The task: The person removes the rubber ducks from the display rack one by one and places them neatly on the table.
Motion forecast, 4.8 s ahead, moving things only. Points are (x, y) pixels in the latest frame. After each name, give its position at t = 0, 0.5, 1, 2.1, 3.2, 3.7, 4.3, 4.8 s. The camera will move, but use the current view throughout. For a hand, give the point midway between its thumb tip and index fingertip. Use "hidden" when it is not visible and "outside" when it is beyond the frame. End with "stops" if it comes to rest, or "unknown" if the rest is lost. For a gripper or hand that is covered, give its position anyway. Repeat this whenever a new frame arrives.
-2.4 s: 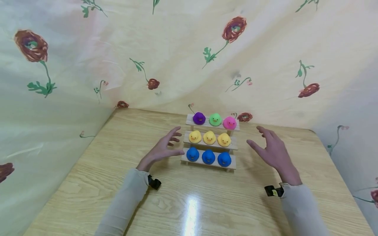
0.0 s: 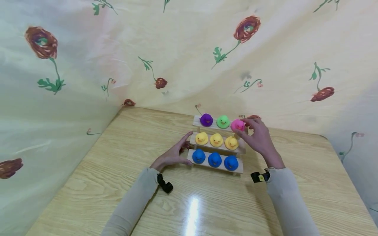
pink rubber duck: (238, 126) (239, 125) (250, 125) (257, 137) (253, 143) stops
right hand: (244, 126) (245, 125) (256, 125) (262, 137) (259, 143) stops

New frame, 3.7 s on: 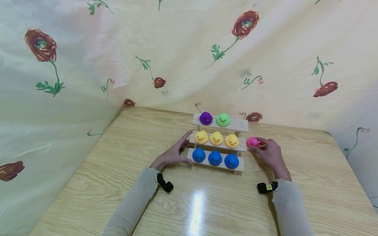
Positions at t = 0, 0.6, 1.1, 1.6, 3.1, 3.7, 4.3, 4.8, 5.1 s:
right hand: (259, 143) (259, 143) (259, 143) (265, 136) (236, 120) (231, 119) (229, 119) (231, 119) (236, 118)

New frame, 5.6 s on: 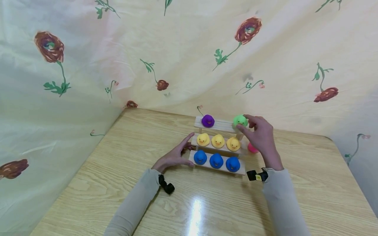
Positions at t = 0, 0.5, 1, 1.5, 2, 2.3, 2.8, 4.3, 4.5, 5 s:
green rubber duck: (240, 122) (251, 123) (264, 129) (268, 134) (270, 139) (269, 142) (269, 146) stops
right hand: (247, 121) (257, 123) (269, 128) (274, 134) (276, 139) (276, 141) (276, 145) (274, 147) (274, 147) (276, 142)

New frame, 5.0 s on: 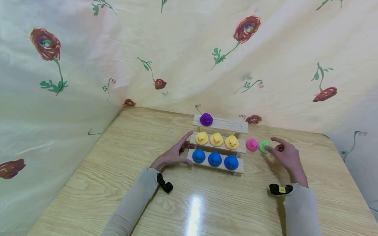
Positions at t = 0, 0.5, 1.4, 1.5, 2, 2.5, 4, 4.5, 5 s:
purple rubber duck: (206, 119) (206, 119) (206, 119) (206, 119) (206, 119) (206, 119) (217, 121) (232, 123) (249, 126)
right hand: (275, 142) (270, 134) (234, 121) (231, 120) (218, 118) (213, 119) (223, 120) (239, 123) (256, 125)

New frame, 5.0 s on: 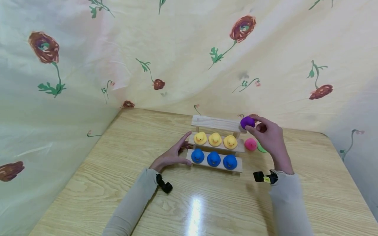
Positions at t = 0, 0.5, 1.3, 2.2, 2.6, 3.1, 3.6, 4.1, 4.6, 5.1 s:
purple rubber duck: (247, 123) (265, 129) (276, 139) (277, 145) (276, 148) stops
right hand: (254, 122) (272, 128) (284, 138) (284, 144) (283, 147) (284, 148) (287, 144) (288, 135) (277, 132) (258, 134)

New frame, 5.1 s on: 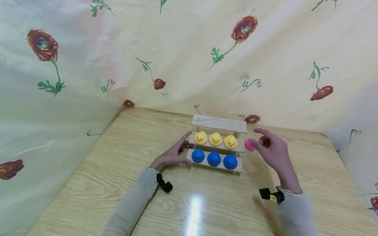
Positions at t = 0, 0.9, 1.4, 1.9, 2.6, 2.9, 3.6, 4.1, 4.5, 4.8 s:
yellow rubber duck: (230, 142) (230, 142) (230, 143) (230, 142) (237, 139) (247, 137) (258, 145) (253, 153) (251, 157) (251, 157)
right hand: (258, 135) (237, 143) (236, 144) (236, 144) (244, 140) (254, 139) (264, 146) (259, 153) (258, 157) (258, 157)

